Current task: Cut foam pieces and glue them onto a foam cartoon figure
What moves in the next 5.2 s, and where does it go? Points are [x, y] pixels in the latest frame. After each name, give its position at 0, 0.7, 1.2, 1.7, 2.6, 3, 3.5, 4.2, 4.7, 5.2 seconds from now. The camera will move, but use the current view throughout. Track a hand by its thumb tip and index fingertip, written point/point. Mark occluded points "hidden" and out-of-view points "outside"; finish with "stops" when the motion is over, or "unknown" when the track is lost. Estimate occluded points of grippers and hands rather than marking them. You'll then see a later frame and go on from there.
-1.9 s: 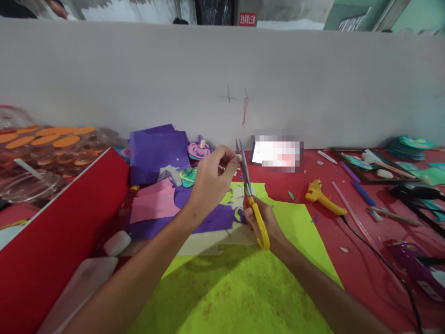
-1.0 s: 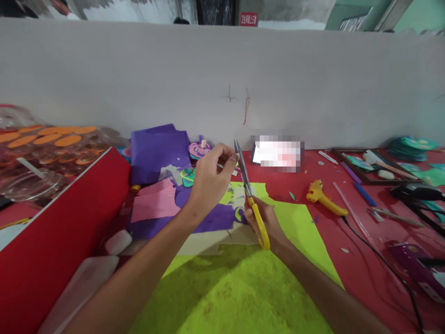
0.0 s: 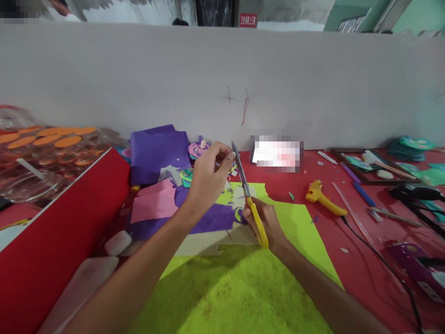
yellow-handled scissors: [248, 195] [251, 192] [259, 187] [267, 183] [259, 185] [259, 185] [262, 187] [253, 194] [252, 198] [248, 200]
small white-backed yellow foam piece: [233, 154] [235, 159] [237, 159] [241, 206] [240, 205] [241, 206] [239, 186] [238, 161] [233, 153] [232, 154]
left hand: [231, 156]/[231, 161] [229, 167]/[227, 169] [241, 167]/[237, 169] [238, 207]/[244, 211] [235, 207]/[241, 209] [237, 211]/[241, 212] [241, 190]/[243, 189] [244, 163]/[237, 163] [237, 153]/[235, 154] [235, 151]/[232, 156]

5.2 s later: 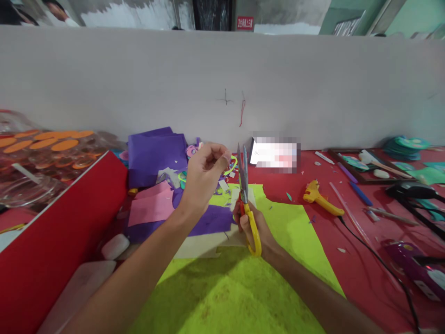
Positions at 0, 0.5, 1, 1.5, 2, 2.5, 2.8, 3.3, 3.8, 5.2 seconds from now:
small white-backed yellow foam piece: [228, 157] [227, 150] [236, 158] [240, 161] [240, 161] [238, 160] [237, 159] [238, 158] [236, 158] [233, 156]
left hand: [232, 154]/[228, 158] [232, 150]/[227, 154] [241, 158]/[235, 165] [244, 161]/[237, 169] [244, 161]/[237, 169] [242, 159]/[236, 167] [240, 159]/[236, 166] [239, 159]/[235, 167] [236, 159]/[233, 167] [231, 156]/[230, 163]
right hand: [240, 216]/[236, 218] [240, 215]/[238, 219] [242, 215]/[241, 219] [244, 213]/[241, 218] [240, 211]/[243, 217] [237, 211]/[246, 217] stops

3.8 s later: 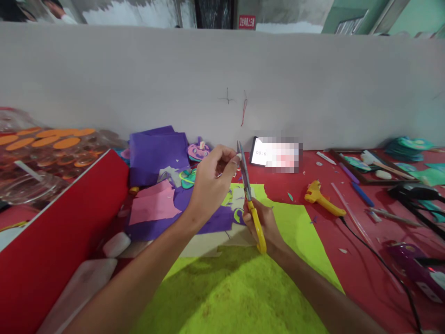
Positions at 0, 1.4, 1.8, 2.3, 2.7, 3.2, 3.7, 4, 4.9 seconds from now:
yellow-handled scissors: [249, 199] [248, 200] [250, 197] [256, 194] [243, 210] [202, 277] [207, 262] [207, 263] [271, 185]
small white-backed yellow foam piece: [238, 157] [235, 155] [235, 157] [233, 198] [233, 205] [243, 211] [244, 212] [244, 212] hidden
left hand: [239, 158]/[236, 166] [233, 156]/[232, 163] [235, 158]/[233, 163] [225, 206]/[228, 207] [227, 207]/[227, 209] [238, 208]/[238, 211] [238, 209]/[240, 212] [237, 208]/[238, 213] [220, 184]/[226, 179]
right hand: [238, 210]/[248, 217] [237, 212]/[248, 218] [239, 209]/[249, 216] [245, 204]/[252, 212] [235, 228]/[243, 231] [206, 312]/[220, 289] [206, 300]/[232, 272] [207, 298]/[232, 272] [257, 195]/[267, 201]

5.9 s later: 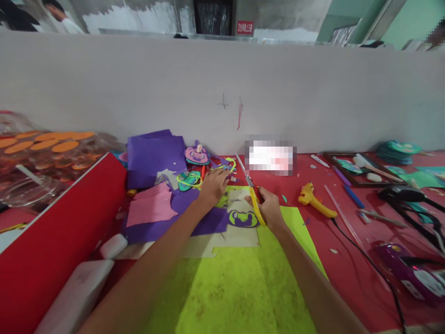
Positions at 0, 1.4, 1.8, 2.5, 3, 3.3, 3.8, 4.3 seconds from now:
yellow-handled scissors: [251, 187] [248, 197] [246, 198] stops
left hand: [228, 179]/[231, 175] [236, 160]/[231, 164] [233, 160]/[230, 166] [233, 163]/[232, 169] [237, 166]/[233, 177] [236, 164]/[233, 175] stops
right hand: [244, 194]/[259, 201] [246, 209]/[239, 214] unknown

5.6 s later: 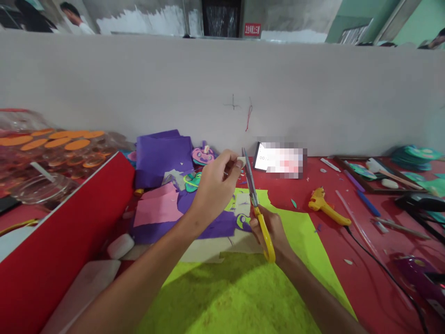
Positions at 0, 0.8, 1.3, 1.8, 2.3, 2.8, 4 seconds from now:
small white-backed foam scrap: [241, 161] [240, 160] [242, 158] [239, 158] [238, 157] [236, 157] [233, 154]
left hand: [241, 161]/[240, 171] [239, 160]/[238, 168] [238, 161]/[237, 169] [241, 160]/[239, 169] [238, 159]/[237, 167] [236, 157]/[235, 165] [233, 154]/[231, 164]

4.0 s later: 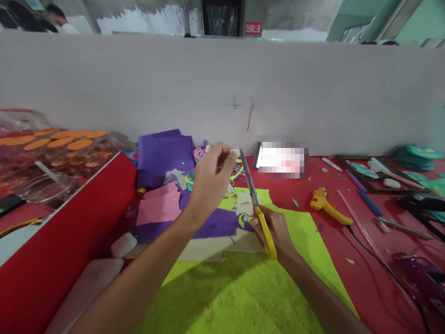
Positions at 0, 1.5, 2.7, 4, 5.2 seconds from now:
small white-backed foam scrap: [236, 153] [247, 166] [245, 162] [240, 157] [245, 163]
left hand: [236, 153]/[234, 163] [245, 164]/[242, 173] [244, 162]/[243, 170] [240, 158]/[239, 165] [243, 162]/[242, 168]
right hand: [246, 215]/[256, 225] [255, 216]/[255, 225] [250, 215]/[257, 225] [248, 215]/[257, 226] [254, 217]/[252, 224]

